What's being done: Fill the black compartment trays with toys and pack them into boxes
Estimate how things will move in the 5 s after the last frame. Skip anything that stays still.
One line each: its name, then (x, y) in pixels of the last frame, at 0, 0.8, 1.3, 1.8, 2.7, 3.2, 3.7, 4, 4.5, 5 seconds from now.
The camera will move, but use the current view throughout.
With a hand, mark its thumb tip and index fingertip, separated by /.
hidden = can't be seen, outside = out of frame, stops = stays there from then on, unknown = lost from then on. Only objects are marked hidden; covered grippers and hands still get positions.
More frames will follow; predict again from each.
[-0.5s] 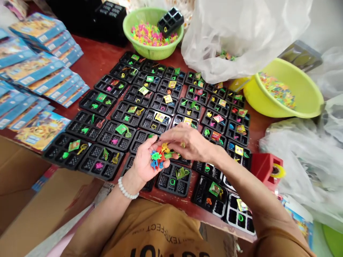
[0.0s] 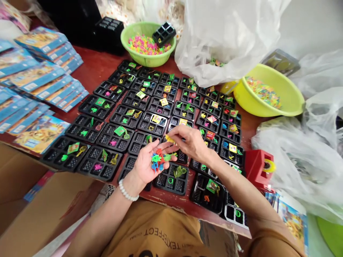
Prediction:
first handful of colorful plastic toys: (160, 159) (141, 151) (153, 154) (156, 158) (168, 160) (174, 166) (201, 192) (209, 198) (202, 193) (206, 198)
blue plastic toy: hidden hidden hidden (166, 153) hidden hidden (165, 166) stops
red plastic toy: hidden hidden hidden hidden (174, 150) (206, 181) (214, 183) (219, 185) (219, 185) hidden
green plastic toy: hidden hidden hidden hidden hidden (178, 156) (199, 184) (212, 194) (228, 166) (226, 166)
left hand: (160, 141)/(171, 143) (144, 136)/(151, 133) (157, 143)/(164, 138) (159, 147)/(164, 143) (171, 146)/(179, 144) (183, 148)/(187, 153) (222, 182)/(204, 187) (233, 187)/(214, 191) (221, 187)/(215, 180) (227, 193)/(214, 187)
right hand: (171, 135)/(167, 138) (166, 135)/(163, 135) (157, 159)/(157, 159) (166, 152)/(164, 151) (175, 153)/(171, 148) (205, 181)/(203, 179) (203, 186)/(200, 177) (221, 195)/(224, 191) (231, 169)/(228, 163) (213, 195)/(209, 187)

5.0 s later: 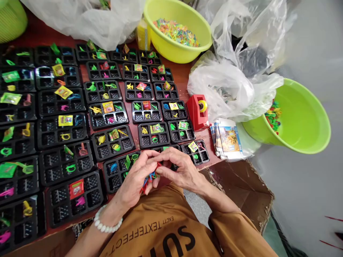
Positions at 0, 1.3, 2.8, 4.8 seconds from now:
first handful of colorful plastic toys: (150, 176) (110, 180) hidden outside
left hand: (163, 160)/(161, 157) (111, 164)/(117, 159) unknown
right hand: (156, 169)/(151, 163) (115, 193)/(101, 195) (78, 153)/(80, 150) unknown

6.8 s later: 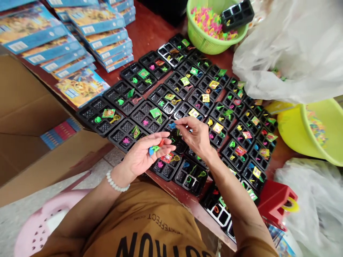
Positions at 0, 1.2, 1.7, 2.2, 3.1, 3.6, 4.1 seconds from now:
first handful of colorful plastic toys: (155, 148) (116, 141) (118, 142) (84, 136) (96, 132) (89, 133) (88, 134)
red plastic toy: (161, 143) (147, 109) stops
blue plastic toy: (152, 151) (110, 146) (114, 146) (80, 141) (96, 115) (87, 110) (78, 106)
green plastic toy: hidden hidden (114, 138) (116, 134) (120, 128) (120, 128) hidden
left hand: (161, 140)/(167, 134) (103, 127)/(124, 119) (109, 128)/(127, 120) (72, 124)/(85, 112) (75, 123)/(98, 112) (84, 132)/(93, 116) (87, 127)/(80, 122)
right hand: (175, 125)/(172, 125) (131, 125)/(121, 124) (120, 139)/(111, 136) (125, 128)/(122, 129) (100, 111)/(95, 113) (97, 100)/(95, 105) (81, 130)/(78, 127)

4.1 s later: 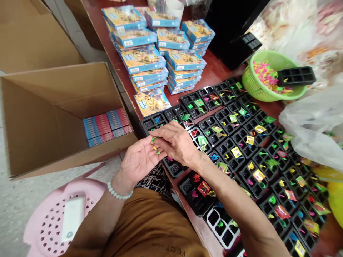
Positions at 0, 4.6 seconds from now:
left hand: (153, 137)/(158, 135) outside
right hand: (152, 140)/(148, 135) outside

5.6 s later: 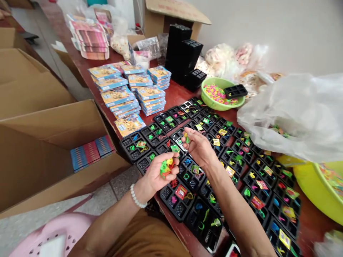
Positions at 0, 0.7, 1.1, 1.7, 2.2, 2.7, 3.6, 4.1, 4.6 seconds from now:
second handful of colorful plastic toys: (167, 167) (105, 165) (103, 164) (103, 165) (105, 162) (108, 161) (124, 159) (142, 158) (144, 154)
yellow plastic toy: (185, 135) (166, 112) (167, 108) (171, 107) (178, 118) (184, 130) (180, 131) stops
red plastic toy: hidden hidden hidden hidden hidden hidden hidden (151, 155) (151, 148)
left hand: (176, 154)/(177, 155) (112, 155)/(112, 151) (110, 155)/(110, 150) (110, 156)/(109, 150) (111, 155)/(111, 148) (115, 155)/(115, 148) (130, 151)/(136, 141) (145, 147)/(149, 141) (147, 142)/(157, 136)
right hand: (184, 133)/(185, 129) (162, 112)/(163, 108) (162, 110)/(168, 105) (164, 104)/(166, 105) (190, 107)/(190, 108) (177, 131)/(180, 129) (194, 118)/(193, 114) (150, 151)/(136, 146) (153, 148)/(152, 149)

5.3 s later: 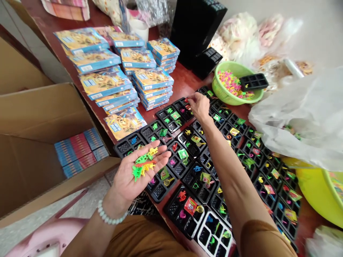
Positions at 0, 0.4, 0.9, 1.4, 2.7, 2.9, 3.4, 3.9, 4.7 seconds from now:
second handful of colorful plastic toys: (144, 163) (155, 165) (209, 202) (261, 251) (250, 255) outside (234, 237) (187, 179) (168, 139)
orange-red plastic toy: (144, 163) (158, 165) (238, 217) (278, 242) hidden hidden hidden hidden hidden
left hand: (150, 150)/(158, 140) (158, 149)/(170, 140) (217, 189)/(231, 185) (272, 244)/(283, 241) outside/(263, 238) outside/(269, 247) (245, 233)/(259, 224) (195, 171)/(198, 158) (169, 126)/(178, 122)
right hand: (187, 98)/(187, 99) (169, 158)/(166, 155) (241, 220)/(234, 215) (288, 253)/(280, 250) outside outside (250, 237)/(239, 223) (220, 133)/(215, 131) (189, 108)/(181, 106)

